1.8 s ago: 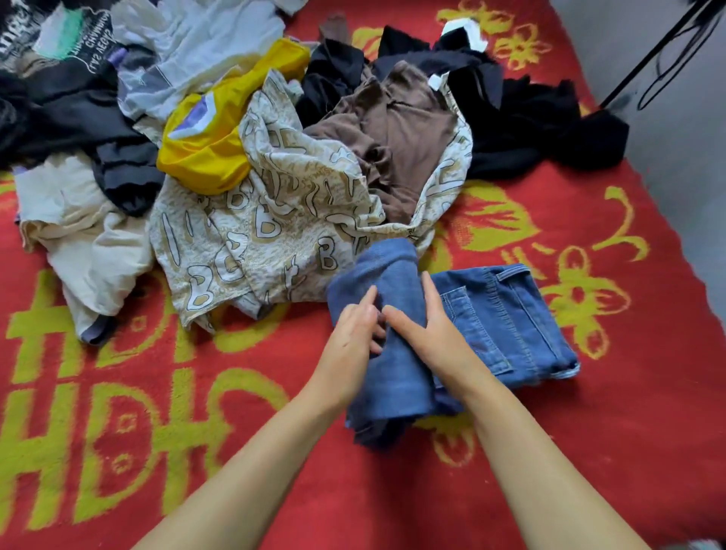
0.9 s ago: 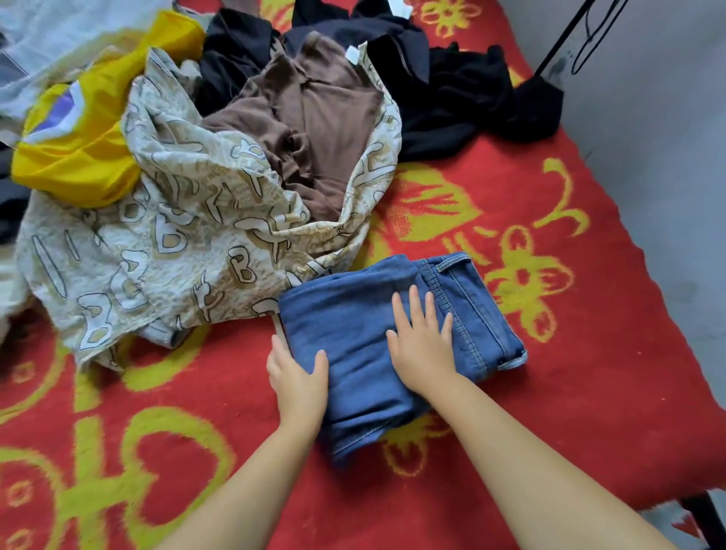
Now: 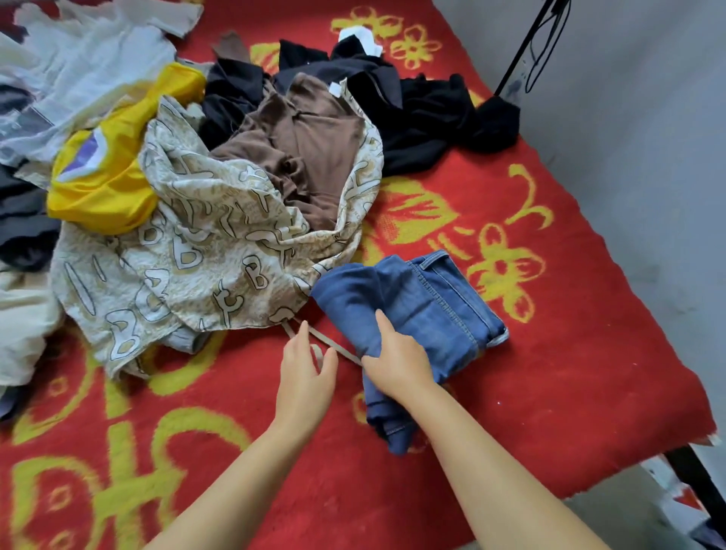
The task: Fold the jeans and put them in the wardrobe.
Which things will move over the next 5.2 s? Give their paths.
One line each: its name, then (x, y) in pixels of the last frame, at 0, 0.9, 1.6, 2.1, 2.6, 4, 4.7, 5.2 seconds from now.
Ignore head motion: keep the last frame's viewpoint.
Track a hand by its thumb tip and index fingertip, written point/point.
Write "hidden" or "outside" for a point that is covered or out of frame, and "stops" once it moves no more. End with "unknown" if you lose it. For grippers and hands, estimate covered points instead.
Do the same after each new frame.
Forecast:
blue denim jeans: (406, 323) (484, 288) (487, 286) (475, 281) (430, 262) hidden hidden outside
left hand: (330, 348)/(304, 321) (485, 309)/(473, 280) (481, 338)/(467, 306) (457, 350)/(475, 300) (388, 317)/(413, 268) unknown
right hand: (370, 349)/(382, 302) (491, 293)/(493, 270) (524, 343)/(510, 293) (528, 299)/(501, 283) (498, 275)/(460, 267) unknown

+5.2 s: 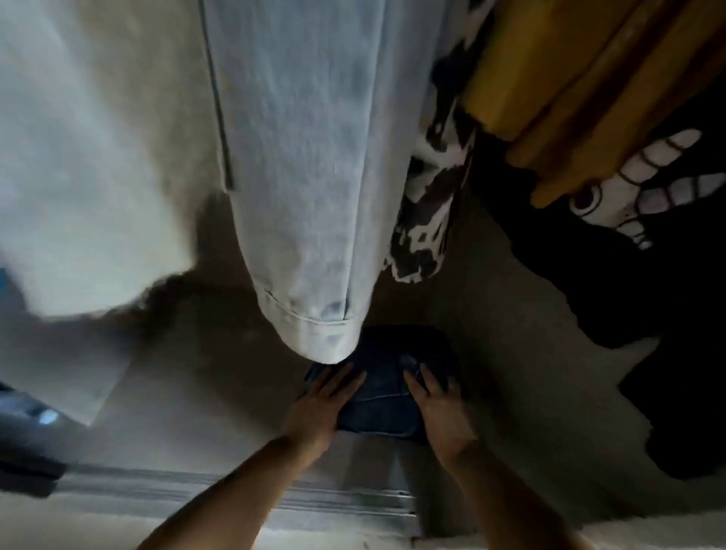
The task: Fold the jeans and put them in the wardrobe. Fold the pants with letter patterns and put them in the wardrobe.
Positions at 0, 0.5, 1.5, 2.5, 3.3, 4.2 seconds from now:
blue denim jeans: (383, 383) (375, 392) (402, 386) hidden hidden hidden
left hand: (335, 407)/(355, 360) (349, 420)/(370, 393) (374, 521)/(384, 424) unknown
right hand: (429, 402)/(406, 366) (419, 451)/(409, 424) (443, 491)/(445, 440) unknown

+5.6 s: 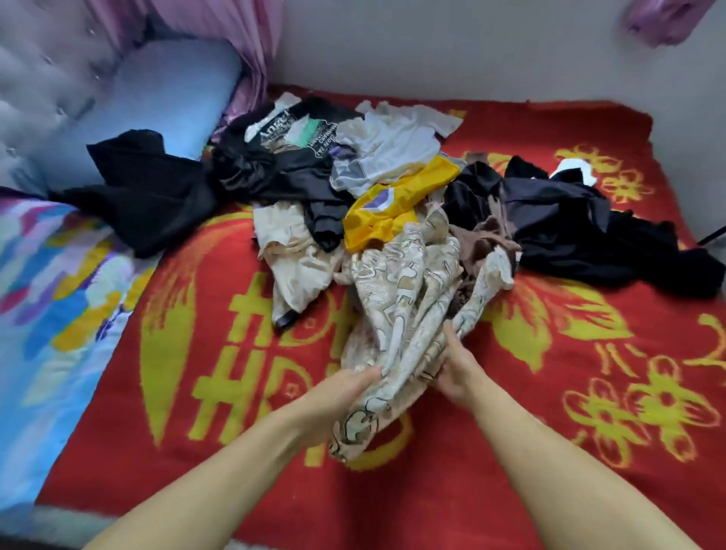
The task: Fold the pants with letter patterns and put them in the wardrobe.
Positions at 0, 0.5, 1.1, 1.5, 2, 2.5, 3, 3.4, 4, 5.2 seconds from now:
beige letter-patterned garment: (403, 323) (348, 412) (330, 406) (321, 368) (361, 302) (367, 250) (336, 247) (368, 258) (311, 284) (322, 338)
left hand: (385, 363)/(400, 378) (355, 356)/(341, 367) (288, 306)/(293, 320) (258, 272)/(272, 282) (325, 109)/(328, 125) (300, 156)/(320, 176) (206, 43)/(209, 47) (411, 152)/(394, 118) (204, 13)/(272, 19) (271, 129)/(286, 137)
right hand: (438, 319)/(412, 329) (345, 444)/(345, 448) (381, 337)/(390, 281) (384, 222)/(369, 214) outside outside outside outside (346, 386)/(359, 325) (358, 145)/(381, 179)

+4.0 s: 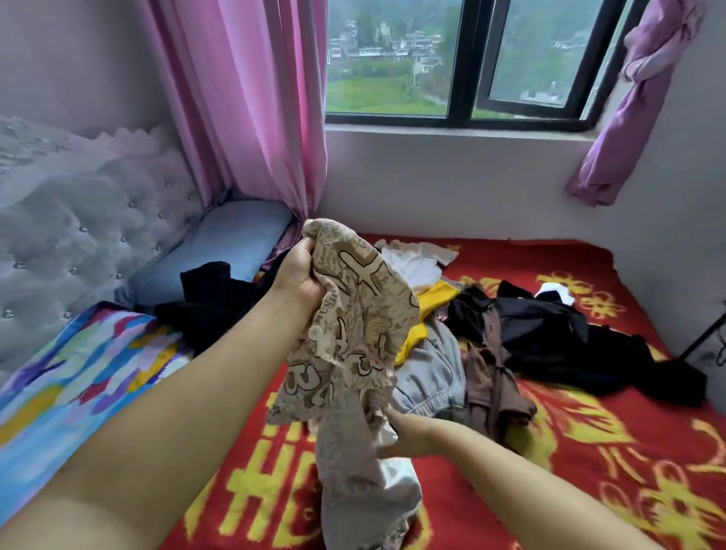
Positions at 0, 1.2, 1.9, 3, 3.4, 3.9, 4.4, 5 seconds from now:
beige letter-patterned garment: (354, 369) (364, 403) (369, 372) (380, 338) (362, 317) (371, 301) (373, 332) (360, 323)
left hand: (321, 232)/(354, 237) (348, 279)/(355, 284) (364, 210)/(340, 237) (291, 191)/(295, 204) (297, 167)/(315, 152) (290, 134)/(301, 134) (310, 175)/(302, 190) (368, 142)/(360, 157)
right hand: (376, 454)/(384, 407) (391, 288)/(402, 303) (380, 283)/(364, 243) (492, 233)/(476, 238) (452, 170)/(451, 164) (443, 118)/(430, 125) (423, 162)/(429, 181) (369, 183)/(347, 167)

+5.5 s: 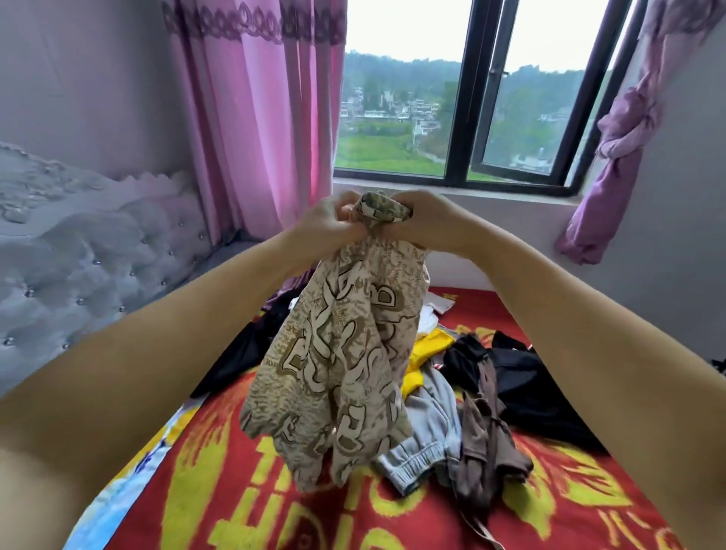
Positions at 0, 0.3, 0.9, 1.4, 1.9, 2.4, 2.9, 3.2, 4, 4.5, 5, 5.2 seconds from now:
beige letter-patterned garment: (346, 346) (359, 355) (379, 355) (351, 347) (406, 306) (345, 341) (235, 304) (248, 329) (347, 549) (346, 543) (357, 548) (359, 543)
left hand: (372, 232)/(376, 211) (323, 286)/(319, 292) (357, 340)/(364, 314) (310, 283)/(302, 310) (332, 312)/(337, 313) (271, 315)/(248, 309) (129, 245)/(123, 254) (216, 212)/(224, 206) outside outside/(436, 542) (376, 454)/(372, 450) (383, 438)/(384, 429)
right hand: (375, 232)/(382, 225) (360, 199)/(366, 196) (355, 209)/(352, 209) (420, 213)/(419, 209) (444, 145)/(436, 149) (441, 199)/(447, 198) (338, 211)/(335, 212) (394, 290)/(387, 294) outside outside (411, 473)/(417, 474) (423, 465)/(424, 459)

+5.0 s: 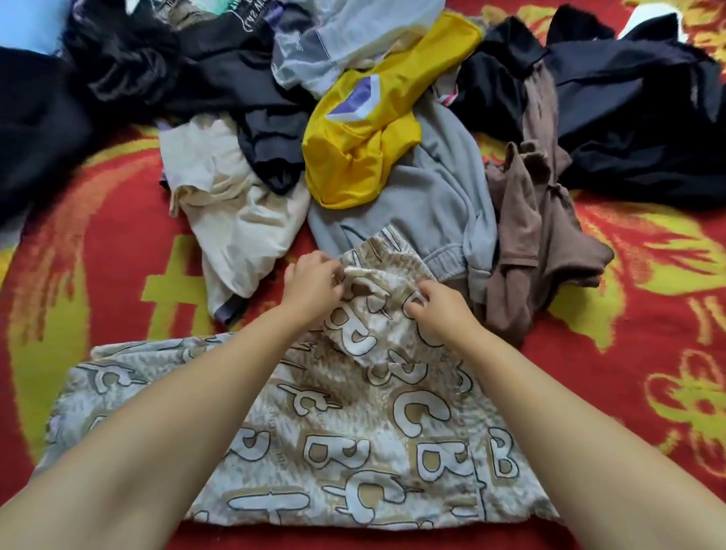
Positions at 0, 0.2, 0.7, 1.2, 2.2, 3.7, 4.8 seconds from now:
beige letter-patterned garment: (329, 420) (331, 413) (311, 427) (284, 427) (300, 426) (224, 428) (124, 444)
left hand: (344, 280)/(338, 272) (354, 254)/(354, 238) (354, 313)/(361, 305) (382, 397)/(380, 350) (514, 477)/(527, 489) (286, 438)/(260, 397) (85, 454)/(83, 421)
right hand: (407, 302)/(417, 302) (426, 285)/(426, 274) (429, 320)/(421, 313) (387, 366)/(385, 323) (480, 385)/(493, 357) (353, 382)/(393, 360) (75, 407)/(60, 372)

